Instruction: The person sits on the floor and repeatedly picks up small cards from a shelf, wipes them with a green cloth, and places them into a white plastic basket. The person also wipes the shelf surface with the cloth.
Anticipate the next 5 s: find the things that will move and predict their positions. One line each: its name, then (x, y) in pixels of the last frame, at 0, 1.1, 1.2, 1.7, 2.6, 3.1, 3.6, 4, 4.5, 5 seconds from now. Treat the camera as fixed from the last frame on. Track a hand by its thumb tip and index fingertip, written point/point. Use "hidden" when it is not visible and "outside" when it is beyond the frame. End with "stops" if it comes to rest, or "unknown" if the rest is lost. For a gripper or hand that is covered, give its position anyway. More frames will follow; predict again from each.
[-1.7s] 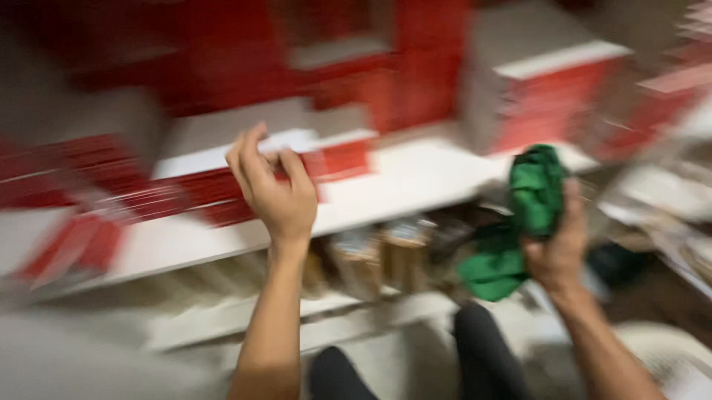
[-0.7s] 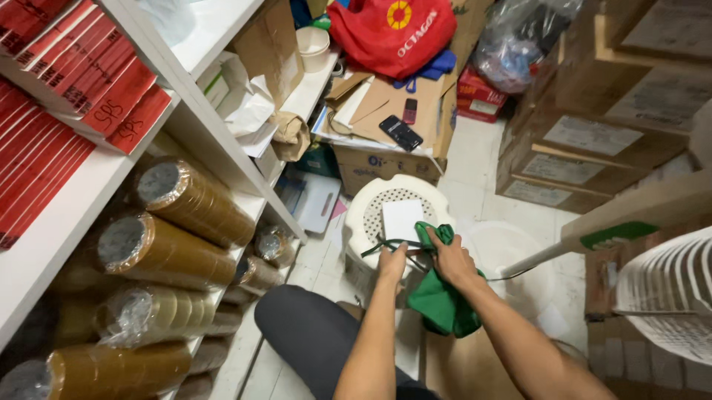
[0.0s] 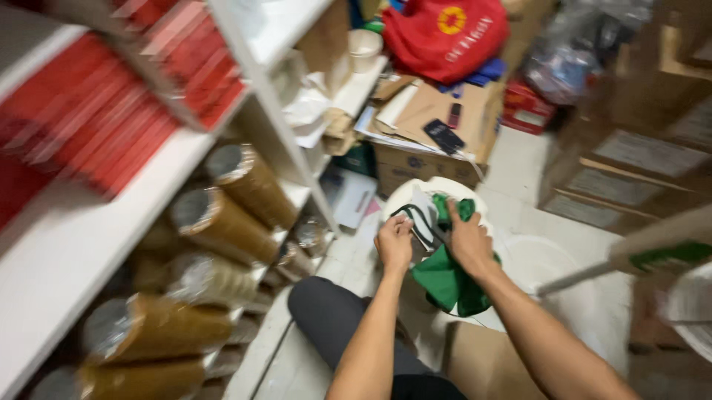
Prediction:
green cloth: (451, 267) (125, 292) (125, 285) (124, 271) (41, 269) (118, 292) (107, 286) (103, 328) (111, 306) (115, 298)
small white booklet with blue photo cover: (422, 216) (17, 333) (2, 335) outside outside (25, 323) (14, 323) (13, 330) (11, 334) (19, 325)
left hand: (409, 221)/(407, 218) outside (6, 357)/outside (46, 367)/outside outside outside/(16, 340) outside/(17, 340) outside/(17, 343) outside/(7, 349) (13, 356)/(19, 346)
right hand: (451, 231)/(449, 201) (52, 286)/(9, 282) (45, 274)/(15, 269) (53, 277)/(47, 271) outside (42, 293)/(28, 289) (23, 292)/(35, 286) (20, 322)/(22, 320) (31, 303)/(27, 303) (45, 292)/(25, 290)

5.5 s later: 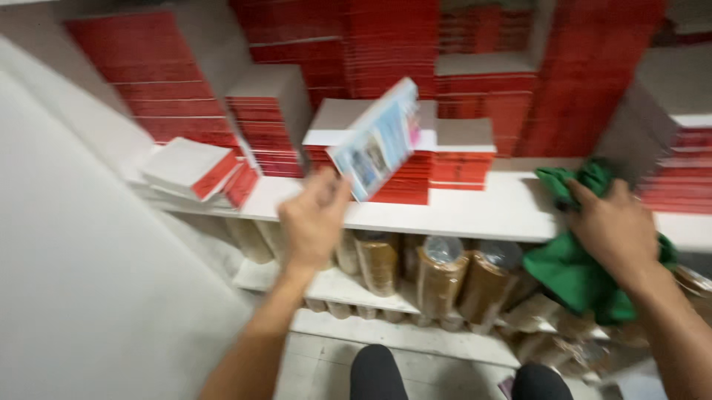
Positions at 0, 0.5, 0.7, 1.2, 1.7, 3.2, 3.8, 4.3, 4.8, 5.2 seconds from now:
green cloth: (584, 250) (574, 248) (573, 249) (570, 241) (586, 255) outside outside (594, 255) (560, 249) (561, 248)
small white booklet with blue photo cover: (376, 139) (260, 77) (261, 78) (253, 67) stops
small white booklet with blue photo cover: hidden hidden hidden hidden hidden outside outside (518, 213) (496, 207) (501, 208)
left hand: (346, 180)/(339, 186) (240, 99)/(247, 87) (244, 106)/(248, 93) (253, 100)/(244, 70) (289, 131)/(281, 94) outside outside (482, 192)/(485, 182) (493, 242)/(470, 168) (504, 248)/(471, 174)
right hand: (571, 215)/(569, 181) (572, 213)/(573, 177) (572, 214)/(575, 177) (571, 210)/(573, 172) (581, 232)/(598, 187) outside outside (593, 250)/(594, 196) (522, 210)/(517, 197) (537, 197)/(536, 191)

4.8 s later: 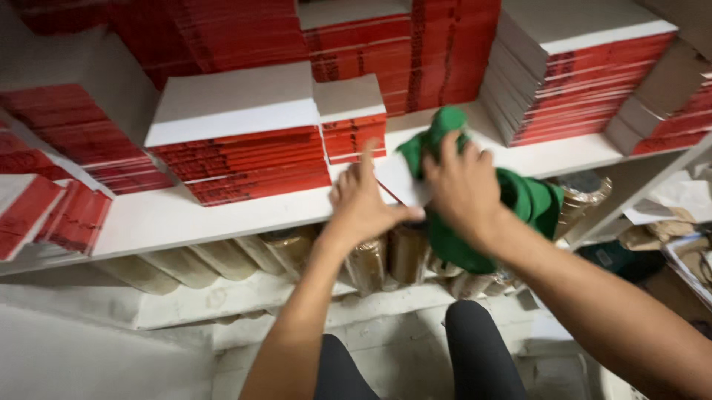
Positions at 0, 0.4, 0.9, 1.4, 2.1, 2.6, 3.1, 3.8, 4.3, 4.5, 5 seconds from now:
green cloth: (473, 206) (473, 203) (474, 202) (474, 206) (483, 215) (493, 211) (501, 203) (488, 199) (470, 196) (468, 199) (465, 184)
small white booklet with blue photo cover: (408, 178) (413, 178) (414, 180) (418, 179) (422, 184) (422, 181) (422, 182) (424, 172) (126, 113) outside (31, 57)
left hand: (413, 216)/(374, 143) (424, 220)/(376, 149) (421, 223)/(373, 149) (414, 224)/(402, 177) (397, 180)/(393, 180) (394, 185)/(392, 184) (394, 184)/(391, 184) (409, 189)/(393, 171) (114, 173)/(69, 146) outside (23, 98)/(22, 77)
right hand: (432, 175)/(425, 163) (443, 159)/(441, 152) (438, 164)/(436, 158) (462, 159)/(451, 147) (462, 171)/(442, 149) (449, 172)/(448, 167) (457, 165)/(458, 161) (466, 159)/(457, 140) (466, 163)/(447, 137) (461, 165)/(448, 134) (464, 170)/(451, 139)

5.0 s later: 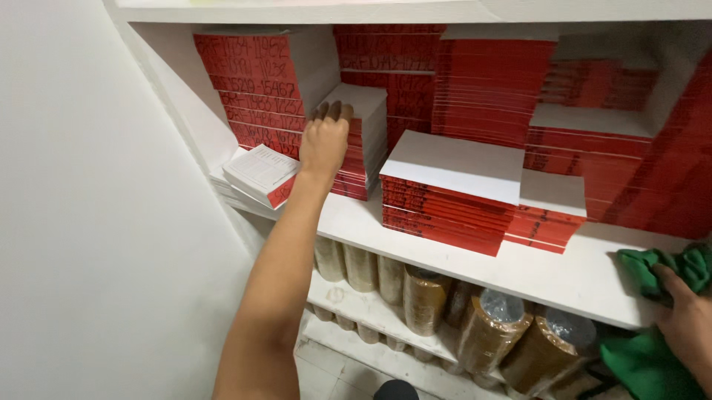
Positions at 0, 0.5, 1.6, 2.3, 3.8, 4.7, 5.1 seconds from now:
green cloth: (659, 322) (657, 322) (661, 322) (659, 317) outside outside outside
left hand: (336, 121)/(343, 110) (370, 115)/(352, 116) (365, 114)/(350, 111) (366, 115)/(352, 107) outside outside outside
right hand: (663, 305)/(657, 264) (662, 310)/(658, 268) (671, 310)/(666, 269) (668, 308)/(665, 268) outside outside outside

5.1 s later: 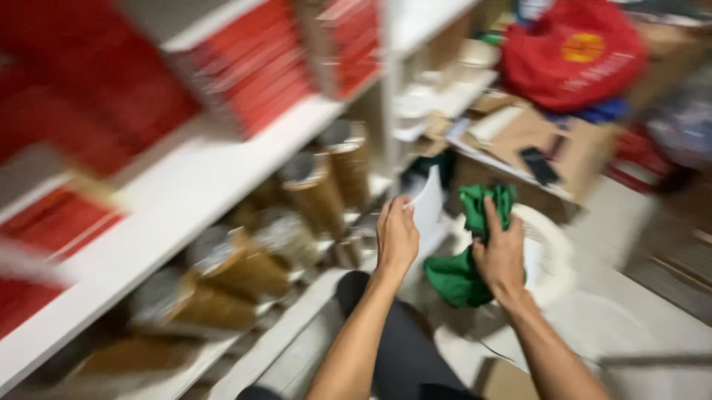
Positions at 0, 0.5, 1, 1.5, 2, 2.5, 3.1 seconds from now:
green cloth: (469, 256) (260, 209) (258, 198) (245, 210) stops
small white booklet with red spine: (426, 209) (195, 212) (169, 217) (156, 224) stops
left hand: (405, 207)/(408, 200) (149, 210)/(152, 202) (177, 252)/(105, 207) (189, 260)/(79, 207) (192, 261)/(88, 206) (188, 264)/(92, 205) (187, 267)/(97, 205)
right hand: (478, 239)/(487, 196) (257, 197)/(216, 144) (213, 171)/(199, 161) (193, 193)/(187, 189) (196, 192)/(193, 188) (188, 192)/(187, 187) (185, 208)/(186, 202)

